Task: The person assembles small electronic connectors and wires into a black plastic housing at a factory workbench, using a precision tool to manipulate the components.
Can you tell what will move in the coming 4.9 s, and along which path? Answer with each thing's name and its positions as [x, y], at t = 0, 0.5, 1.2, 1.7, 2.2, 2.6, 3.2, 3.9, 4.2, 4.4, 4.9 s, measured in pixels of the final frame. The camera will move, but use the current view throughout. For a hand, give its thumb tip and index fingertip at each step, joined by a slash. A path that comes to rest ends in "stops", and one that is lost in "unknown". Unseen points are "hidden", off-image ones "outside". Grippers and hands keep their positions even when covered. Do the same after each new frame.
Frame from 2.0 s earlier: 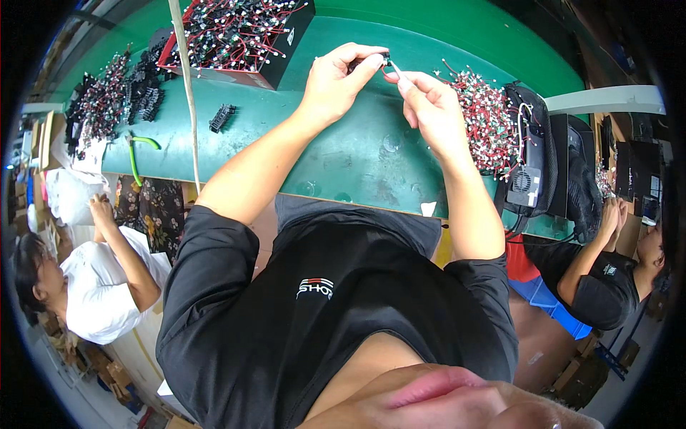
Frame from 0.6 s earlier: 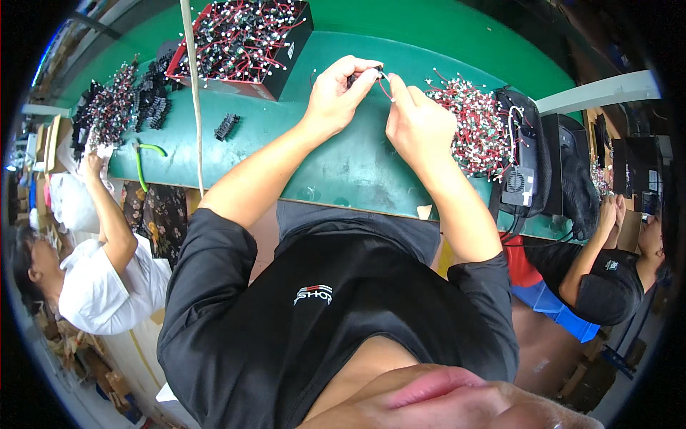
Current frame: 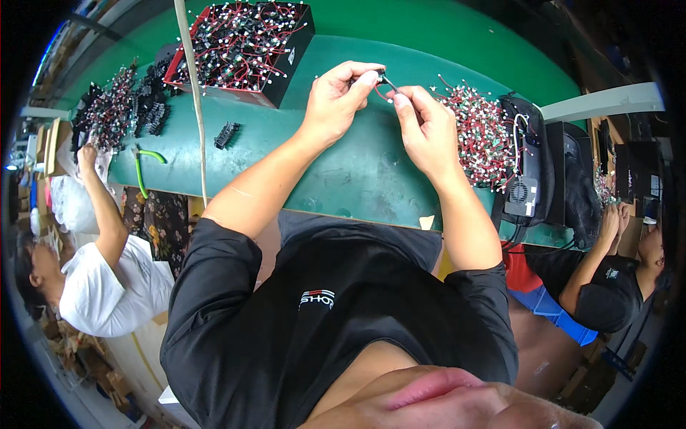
small black housing with red wire: [381, 76] [381, 81] [371, 66] [375, 68] [378, 73] [379, 74] [381, 76] [382, 75] [382, 68] hidden hidden
left hand: [372, 77]/[381, 70] [376, 82]/[383, 74] [361, 67]/[372, 59] [360, 70]/[371, 67] [363, 73]/[371, 76] [368, 73]/[375, 78] [370, 77]/[376, 79] [374, 76]/[379, 80] [372, 69]/[374, 66] [235, 13]/[230, 5] [344, 45]/outside
right hand: [400, 99]/[396, 97] [398, 103]/[397, 97] [404, 103]/[391, 107] [397, 102]/[397, 93] [396, 98]/[397, 88] [398, 98]/[396, 88] [401, 102]/[394, 84] [399, 101]/[395, 89] [407, 105]/[402, 92] [469, 123]/[479, 113] [456, 136]/[460, 125]

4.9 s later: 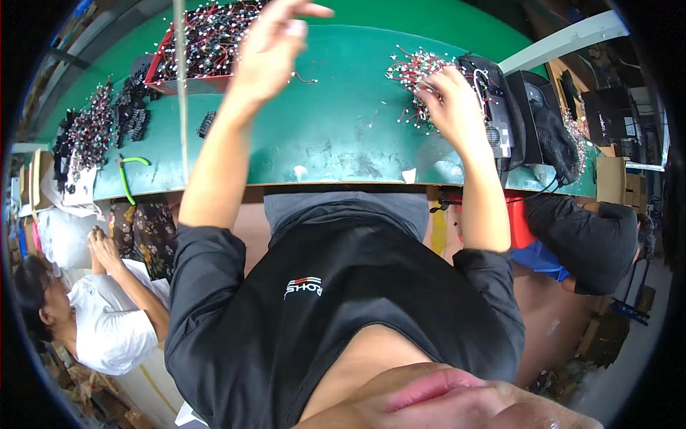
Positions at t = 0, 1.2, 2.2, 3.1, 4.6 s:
metal tweezers: hidden [406, 70] [398, 71] [397, 89] [390, 80]
left hand: [309, 24]/outside [374, 77]/[385, 57] [377, 85]/[383, 73] [371, 70]/[375, 65] [372, 72]/[379, 65]
right hand: [423, 94]/[424, 84] [390, 82]/[390, 68] [385, 82]/[393, 72] [395, 94]/[397, 83] [394, 90]/[396, 85]

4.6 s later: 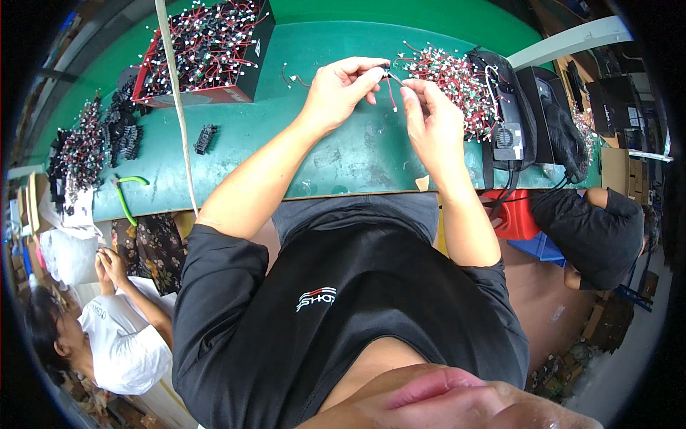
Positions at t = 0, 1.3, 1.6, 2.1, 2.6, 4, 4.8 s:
metal tweezers: [401, 83] [390, 73] [423, 64] [404, 77] [434, 63] [430, 89] [406, 84]
left hand: [381, 73]/[388, 65] [373, 68]/[380, 61] [373, 67]/[386, 56] [377, 69]/[386, 58] [375, 67]/[382, 59] [371, 70]/[379, 57] [366, 73]/[370, 68]
right hand: [405, 93]/[406, 87] [399, 89]/[398, 74] [418, 79]/[417, 76] [404, 85]/[400, 81] [426, 59]/[427, 52] [394, 80]/[407, 74] [386, 80]/[392, 78]

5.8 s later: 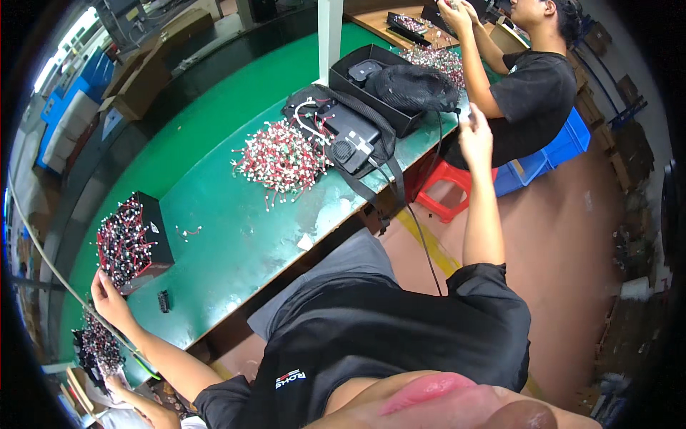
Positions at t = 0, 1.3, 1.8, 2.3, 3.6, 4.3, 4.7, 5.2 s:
stack of black plastic housings: [164, 301] [164, 301] [164, 301] [164, 301] [282, 211] [282, 213] [278, 211] [292, 219]
left hand: [100, 274]/[99, 269] [109, 263]/[104, 260] [112, 348]/[107, 345] [172, 292]/[153, 289] [272, 209]/[292, 198] [277, 207]/[289, 207] [289, 222]/[281, 203] [294, 230]/[291, 211]
right hand: [461, 118]/[471, 105] [312, 162]/[304, 161] [338, 234]/[328, 236] [364, 215]/[356, 216] [297, 222]/[289, 194] [298, 220]/[291, 197] [296, 218]/[293, 201] [285, 232]/[277, 208]

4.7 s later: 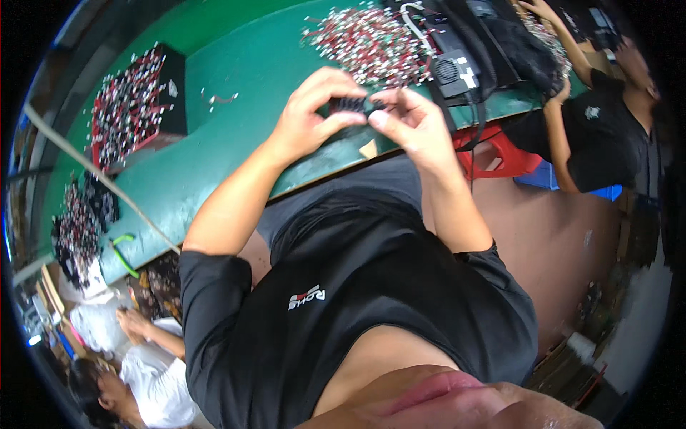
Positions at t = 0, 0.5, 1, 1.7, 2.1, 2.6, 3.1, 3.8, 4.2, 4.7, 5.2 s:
metal tweezers: [403, 102] [383, 104] [387, 100] [388, 93] [398, 91] [412, 89] [410, 91] [399, 85] [396, 91] [425, 85] [427, 27]
stack of black plastic housings: [356, 105] [363, 121] [368, 115] [373, 111] [392, 96] [382, 101] [381, 97] [377, 101] [362, 100] [320, 64] [250, 49]
left hand: [359, 121]/[359, 97] [358, 132]/[369, 110] [355, 125]/[361, 105] [354, 124]/[364, 105] [345, 103]/[346, 74] [353, 109]/[356, 88] [354, 108]/[355, 84] [356, 115]/[366, 91] [358, 116]/[364, 80] [305, 66]/[319, 51] [236, 46]/[250, 20]
right hand: [372, 120]/[372, 100] [354, 132]/[349, 100] [361, 122]/[357, 97] [365, 116]/[360, 99] [377, 112]/[381, 78] [368, 116]/[378, 80] [367, 114]/[375, 79] [366, 110]/[371, 83] [365, 111]/[366, 85] [406, 88]/[396, 86] [422, 28]/[416, 17]

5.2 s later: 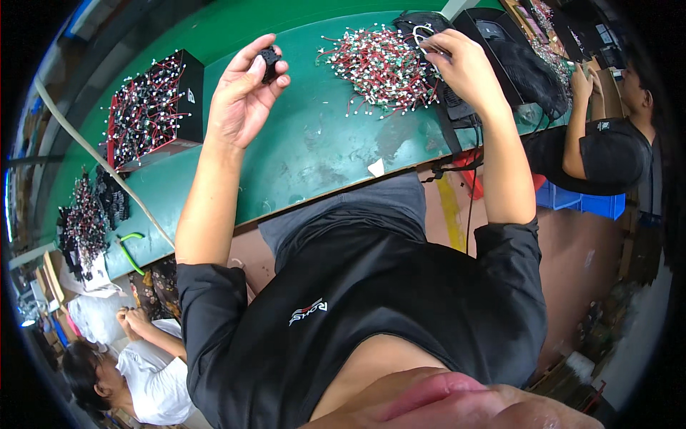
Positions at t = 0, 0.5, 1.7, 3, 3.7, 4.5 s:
metal tweezers: [437, 50] [435, 51] [454, 6] [362, 40] [357, 61] [367, 74]
stack of black plastic housings: [268, 63] [290, 86] [288, 86] [296, 101] [297, 103] [301, 90]
red wire with white connectors: hidden hidden [411, 7] [319, 66] [322, 77] [336, 99]
left hand: [256, 61]/[271, 36] [282, 81]/[293, 65] [292, 86]/[298, 66] [321, 96]/[321, 89] [324, 101]/[326, 92] [304, 97]/[310, 67]
right hand: [432, 51]/[427, 40] [421, 58]/[418, 46] [413, 8]/[413, 1] [325, 60]/[326, 48] [326, 76]/[323, 67] [341, 97]/[329, 81]

